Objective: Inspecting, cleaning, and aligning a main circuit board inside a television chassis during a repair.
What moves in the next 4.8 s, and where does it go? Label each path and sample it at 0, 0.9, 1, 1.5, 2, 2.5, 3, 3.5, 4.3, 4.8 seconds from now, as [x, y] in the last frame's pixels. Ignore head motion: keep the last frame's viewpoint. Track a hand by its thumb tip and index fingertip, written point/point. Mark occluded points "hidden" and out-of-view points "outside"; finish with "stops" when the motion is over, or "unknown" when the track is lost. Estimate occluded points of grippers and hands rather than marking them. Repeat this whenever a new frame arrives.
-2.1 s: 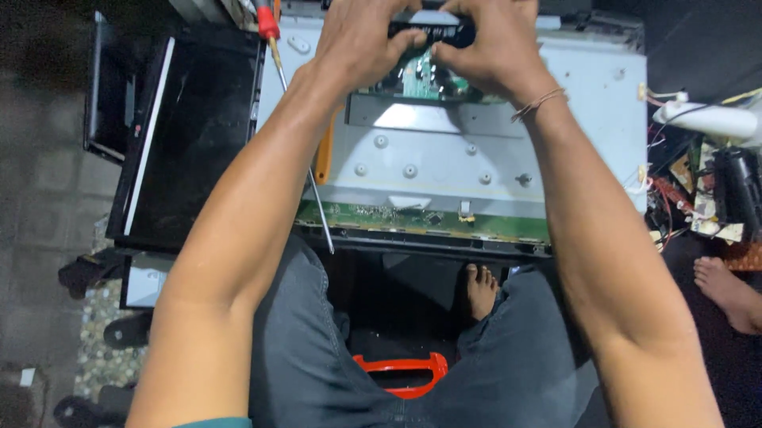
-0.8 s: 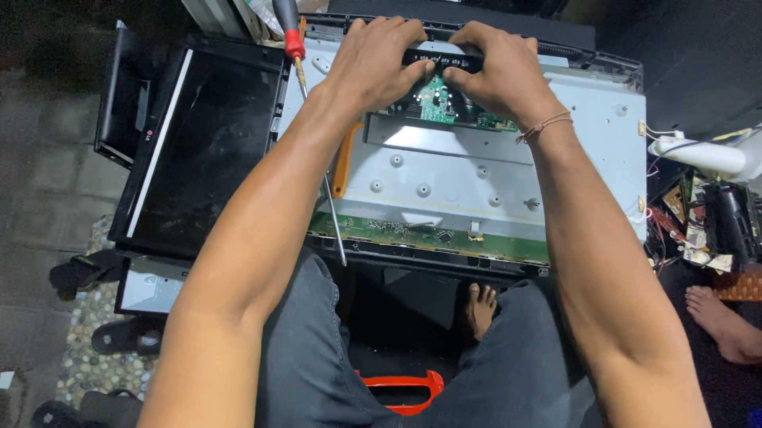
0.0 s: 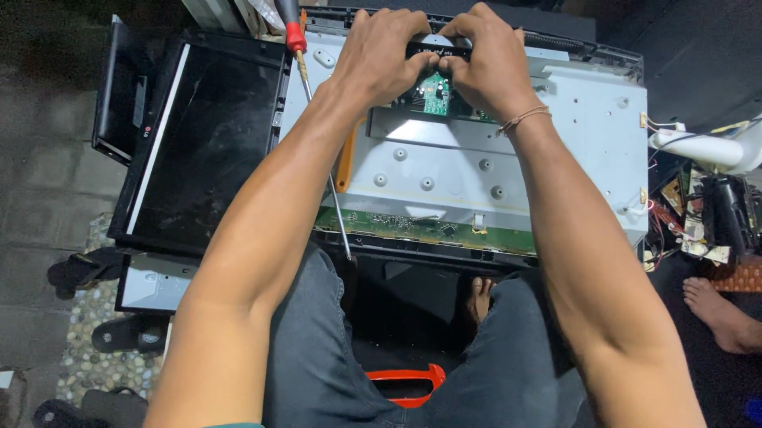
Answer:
gray metal port bracket: [439, 42] [439, 39] [437, 40] [436, 39] [439, 40] [435, 38] [434, 38] [434, 40] [433, 37] [461, 39]
left hand: [433, 51]/[426, 32] [392, 47]/[392, 33] [381, 48]/[390, 32] [387, 43]/[391, 36] [385, 47]/[390, 36] [408, 115]/[395, 35] [405, 111]/[398, 34] [406, 112]/[401, 27] [410, 114]/[410, 22] [411, 117]/[408, 27]
right hand: [442, 55]/[442, 36] [445, 60]/[443, 40] [443, 59]/[442, 39] [443, 59]/[443, 36] [430, 69]/[441, 36] [417, 124]/[432, 32] [419, 121]/[434, 28] [419, 121]/[431, 32] [417, 118]/[417, 56] [459, 83]/[461, 69]

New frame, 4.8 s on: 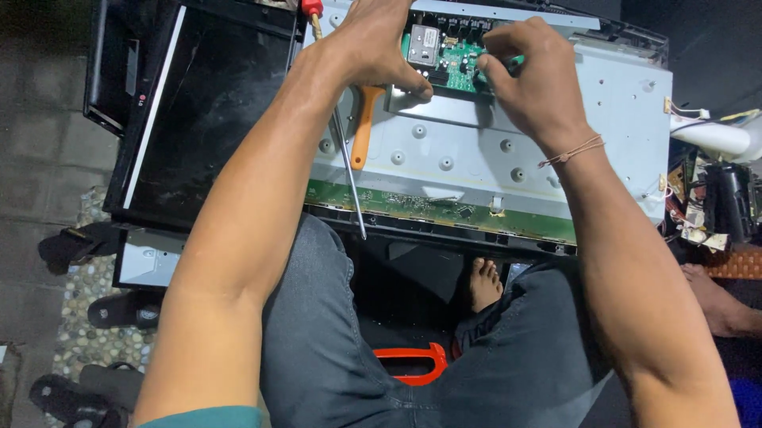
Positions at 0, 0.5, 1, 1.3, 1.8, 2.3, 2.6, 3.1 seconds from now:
right hand: [482, 60]/[485, 44] [493, 50]/[507, 39] [489, 22]/[511, 35] [495, 23]/[508, 27] stops

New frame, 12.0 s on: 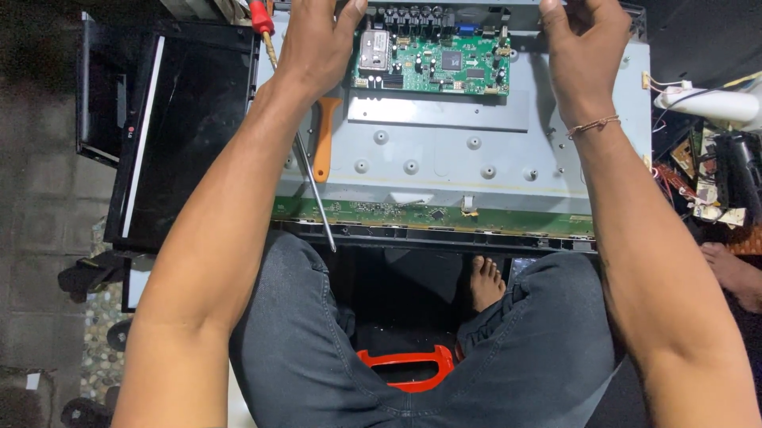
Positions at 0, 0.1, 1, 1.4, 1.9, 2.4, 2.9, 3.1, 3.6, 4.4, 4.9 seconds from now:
right hand: outside/[552, 2] [548, 1]/outside [550, 3]/[540, 10] outside/[541, 5] outside/[540, 12] outside/[540, 11] outside/[542, 14] outside/[540, 11] outside/[540, 10] [516, 32]/[527, 9] [513, 37]/[527, 18]

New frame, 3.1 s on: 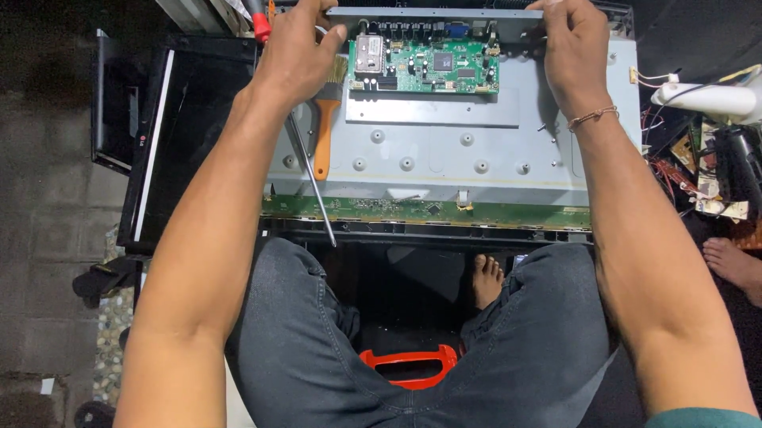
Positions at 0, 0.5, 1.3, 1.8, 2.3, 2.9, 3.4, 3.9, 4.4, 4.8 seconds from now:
right hand: outside/[526, 14] outside/[526, 13] [502, 34]/[512, 12] [500, 38]/[513, 20] [497, 41]/[513, 19] [495, 35]/[505, 15] [494, 34]/[507, 15] [493, 41]/[504, 18] [491, 41]/[503, 23] [490, 41]/[505, 16]

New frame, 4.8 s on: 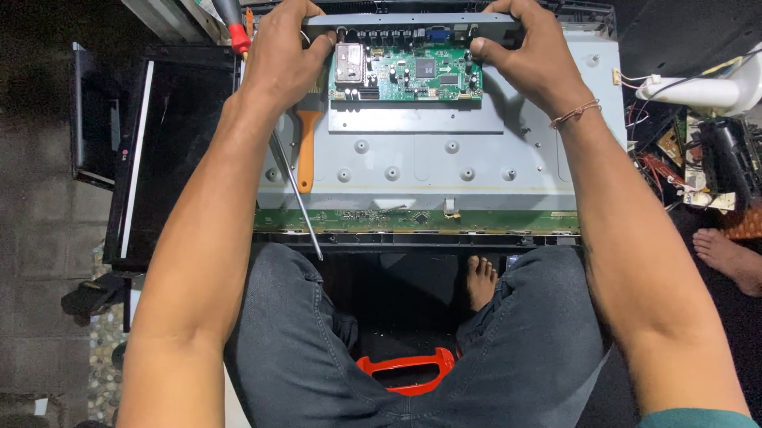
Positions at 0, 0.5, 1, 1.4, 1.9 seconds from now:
left hand: [330, 31]/[321, 21] [327, 29]/[319, 21] [328, 44]/[319, 26] [371, 48]/[338, 23] [391, 44]/[363, 21]
right hand: [472, 45]/[486, 19] [475, 43]/[484, 16] [466, 44]/[486, 17] [458, 42]/[485, 17] [453, 41]/[483, 18]

